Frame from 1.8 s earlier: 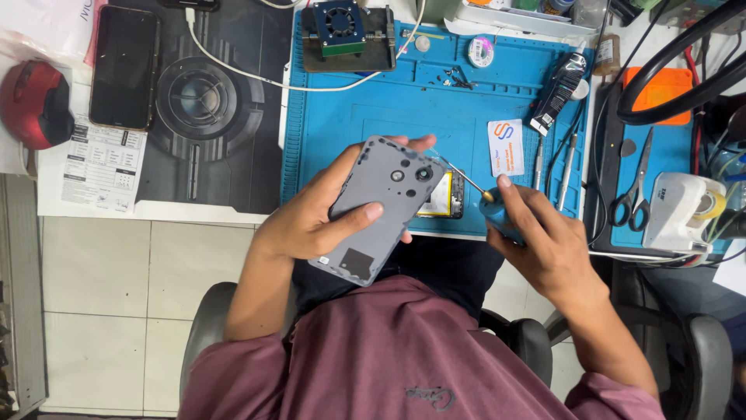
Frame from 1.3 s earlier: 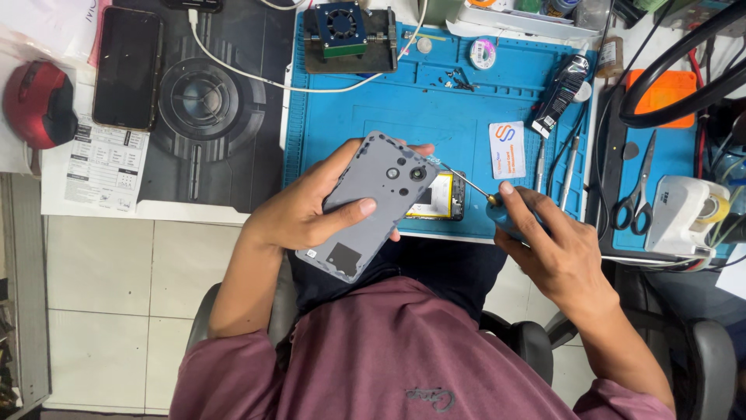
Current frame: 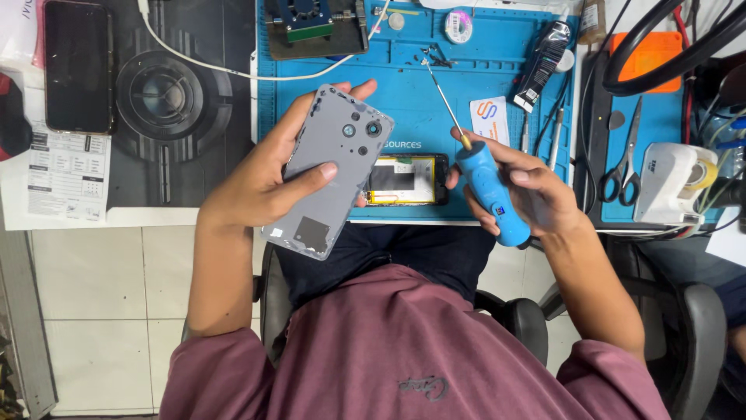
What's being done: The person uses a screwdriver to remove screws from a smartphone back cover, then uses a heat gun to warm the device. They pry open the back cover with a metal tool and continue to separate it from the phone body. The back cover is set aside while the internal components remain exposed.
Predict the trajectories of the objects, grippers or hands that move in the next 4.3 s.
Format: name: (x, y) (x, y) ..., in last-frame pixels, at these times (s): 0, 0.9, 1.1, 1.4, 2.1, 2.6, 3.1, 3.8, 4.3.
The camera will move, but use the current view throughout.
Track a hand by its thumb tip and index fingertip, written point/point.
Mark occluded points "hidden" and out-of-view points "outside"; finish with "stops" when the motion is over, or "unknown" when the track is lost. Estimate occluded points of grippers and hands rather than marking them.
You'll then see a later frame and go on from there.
gray phone back cover: (328, 171) (284, 137) stops
blue electric rotary tool: (493, 195) (498, 282) (499, 276) (513, 262) (506, 233) (484, 211) (455, 183) (476, 146) (531, 195)
white charging cable: hidden hidden hidden (684, 277) (628, 300) (675, 395) (643, 375) (585, 229) (663, 230)
left hand: (335, 169)/(347, 85) (535, 278)/(550, 261) (525, 261)/(535, 249) (528, 256)/(541, 227) (514, 224)/(545, 214) (477, 193)/(518, 199) (428, 160)/(469, 142) (475, 130)/(477, 111) (536, 176)/(531, 145)
right hand: (519, 174)/(456, 130) (514, 307)/(536, 286) (642, 292)/(640, 289) (614, 247)/(614, 245) (524, 330)/(517, 323) (554, 335)/(563, 329) (506, 270)/(524, 280) (491, 211)/(493, 216) (510, 223)/(553, 167)

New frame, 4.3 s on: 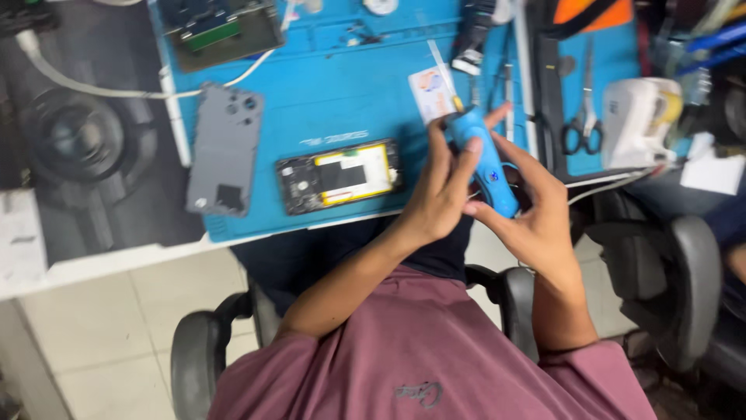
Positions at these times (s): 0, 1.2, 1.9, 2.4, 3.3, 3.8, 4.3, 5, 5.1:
gray phone back cover: (225, 149) (225, 149) (225, 149) (225, 149) (225, 149) (225, 149) (225, 149) (232, 151) (230, 134)
blue electric rotary tool: (487, 163) (603, 85) stops
white charging cable: (600, 190) (571, 175) stops
red-capped precision screwdriver: (476, 91) (476, 91) (492, 154) (449, 144) (423, 156) (423, 150) (422, 143) (430, 140) (430, 142)
left hand: (477, 146)/(470, 112) (310, 210)/(283, 132) (318, 206)/(289, 131) (317, 203)/(287, 125) (320, 203)/(293, 128) (322, 203)/(297, 127) (377, 172)/(381, 142) (230, 143)/(177, 105) (218, 127)/(190, 98)
right hand: (461, 201)/(494, 133) (478, 125)/(495, 109) (489, 152)/(499, 151) (437, 132)/(447, 125) (429, 143)/(406, 117) (425, 134)/(407, 113) (422, 120)/(400, 85) (421, 124)/(423, 93) (419, 126)/(426, 98)

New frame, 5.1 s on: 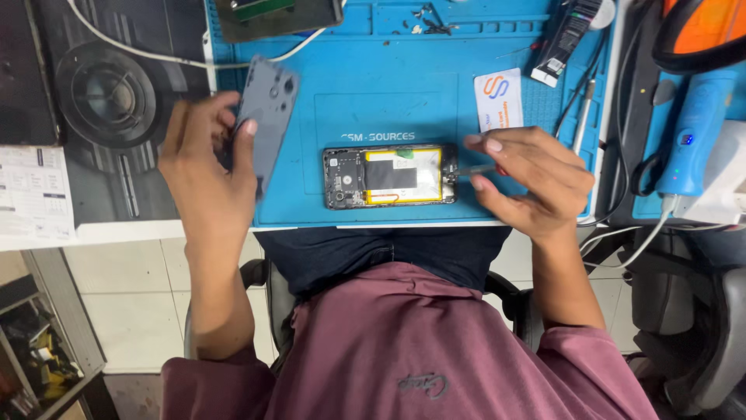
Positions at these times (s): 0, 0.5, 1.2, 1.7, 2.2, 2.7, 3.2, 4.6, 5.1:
gray phone back cover: (263, 126) (398, 88) (387, 108) stops
red-capped precision screwdriver: (478, 170) (478, 182) (509, 170) (502, 150) (484, 155) (480, 158) (474, 151) (507, 143) (497, 140)
left hand: (253, 127)/(225, 98) (390, 118)/(323, 49) (425, 191)/(425, 163) (425, 187)/(434, 176) (435, 173)/(437, 158) (409, 129)/(409, 119) (391, 108)/(386, 109) (445, 161)/(445, 150) (442, 158)/(446, 146)
right hand: (473, 165)/(489, 140) (471, 185)/(490, 156) (491, 172)/(541, 127) (495, 148)/(535, 111) (474, 157)/(495, 125) (490, 152)/(486, 127) (475, 153)/(483, 116) (493, 143)/(543, 97) (486, 137)/(522, 98)

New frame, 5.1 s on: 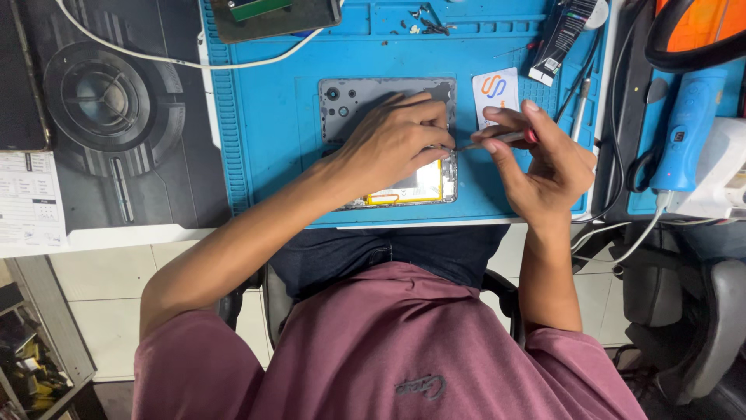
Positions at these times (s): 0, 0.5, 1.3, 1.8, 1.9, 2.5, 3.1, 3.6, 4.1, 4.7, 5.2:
red-capped precision screwdriver: (499, 140) (492, 145) (475, 153) (480, 148) (483, 146) (485, 143) (505, 138) (520, 154) (505, 173) (480, 196) (488, 195)
right hand: (488, 137)/(524, 99) (485, 145)/(509, 110) (477, 159)/(483, 138) (475, 145)/(498, 112) (489, 143)/(497, 106) (493, 127)/(503, 98) (492, 132)/(534, 90) (510, 144)/(554, 110) (494, 170)/(528, 135) (462, 200)/(478, 189) (483, 193)/(502, 181)

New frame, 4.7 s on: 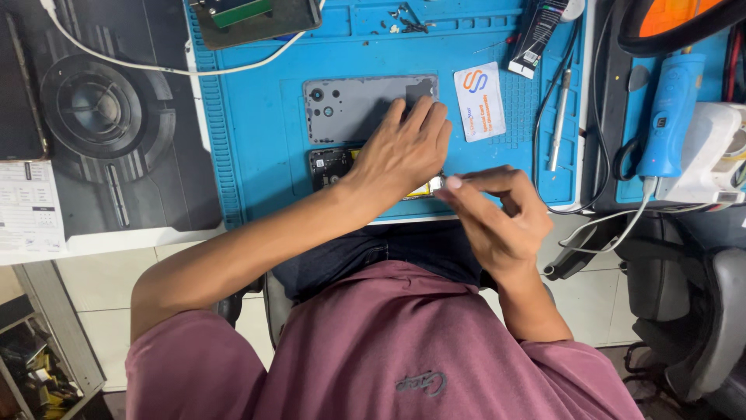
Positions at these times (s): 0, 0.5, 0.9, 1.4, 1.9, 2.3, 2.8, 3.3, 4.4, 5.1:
red-capped precision screwdriver: (457, 183) (466, 183) (473, 179) (481, 173) (470, 176) (450, 182) (452, 174) (456, 159) (495, 167) (485, 162)
left hand: (430, 143)/(426, 134) (424, 147)/(428, 131) (436, 148)/(430, 140) (431, 140)/(440, 132) (417, 111)/(412, 109) (374, 103)/(379, 100) (422, 181)/(426, 148) (417, 200)/(441, 130) (438, 184)/(433, 174) (434, 175)/(433, 169)
right hand: (441, 189)/(453, 175) (463, 182)/(477, 168) (468, 178)/(490, 159) (473, 172)/(500, 150) (477, 175)/(482, 156) (442, 175)/(450, 154) (475, 175)/(461, 138) (485, 150)/(473, 131) (487, 179)/(533, 137) (474, 172)/(511, 130)

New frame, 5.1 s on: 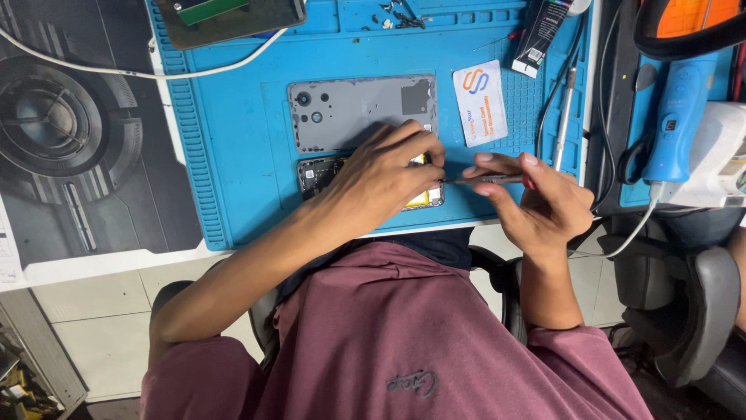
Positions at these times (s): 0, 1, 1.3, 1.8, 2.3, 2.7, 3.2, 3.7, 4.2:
red-capped precision screwdriver: (492, 180) (467, 197) (474, 186) (499, 185) (499, 200) (481, 210) (469, 228) (471, 224) (474, 230)
left hand: (434, 190)/(433, 182) (425, 202)/(430, 188) (426, 196)/(431, 184) (437, 199)/(433, 186) (433, 186)/(430, 176) (434, 184)/(427, 182) (429, 189)/(434, 183) (444, 183)/(436, 177) (440, 197)/(435, 185)
right hand: (478, 188)/(522, 148) (489, 188)/(492, 165) (470, 184)/(506, 161) (487, 185)/(538, 151) (478, 209)/(519, 172) (472, 209)/(497, 184) (448, 235)/(453, 227) (457, 239)/(481, 215) (478, 239)/(465, 228)

